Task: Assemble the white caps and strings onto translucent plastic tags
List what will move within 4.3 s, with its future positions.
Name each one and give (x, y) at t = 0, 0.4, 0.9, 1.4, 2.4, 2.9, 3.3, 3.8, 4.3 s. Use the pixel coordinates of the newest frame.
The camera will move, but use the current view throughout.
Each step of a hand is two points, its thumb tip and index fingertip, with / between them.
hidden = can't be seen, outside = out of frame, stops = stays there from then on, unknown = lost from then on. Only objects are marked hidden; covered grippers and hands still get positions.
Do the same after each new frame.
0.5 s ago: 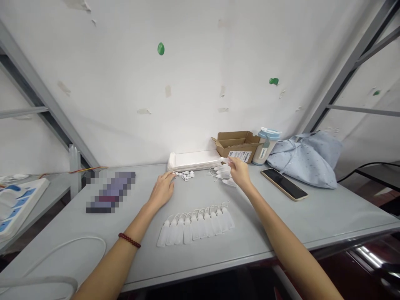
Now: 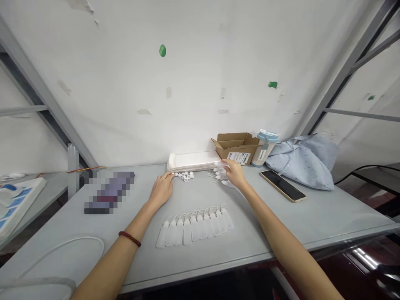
translucent plastic tag with white top: (223, 166) (221, 168) (220, 170) (220, 171) (220, 175) stops
translucent plastic tag with white top: (227, 219) (227, 219) (227, 219) (227, 219) (228, 220) (231, 211) (210, 186) (201, 189) (201, 190)
small white cap: hidden hidden hidden hidden (171, 189) (173, 189) (186, 180) (192, 186) (193, 188)
left hand: (170, 182)/(175, 175) (170, 182)/(177, 174) (170, 183)/(178, 175) (172, 182)/(176, 176) (172, 189)/(171, 191) (174, 189)/(173, 191) (190, 180)/(189, 183) (199, 188)/(195, 187) (195, 187)/(193, 189)
right hand: (225, 166)/(220, 162) (225, 169)/(218, 166) (223, 170)/(218, 168) (221, 172)/(218, 170) (227, 221)/(236, 218) (227, 215)/(237, 212) (204, 189)/(209, 190) (197, 192)/(200, 191) (199, 192)/(199, 188)

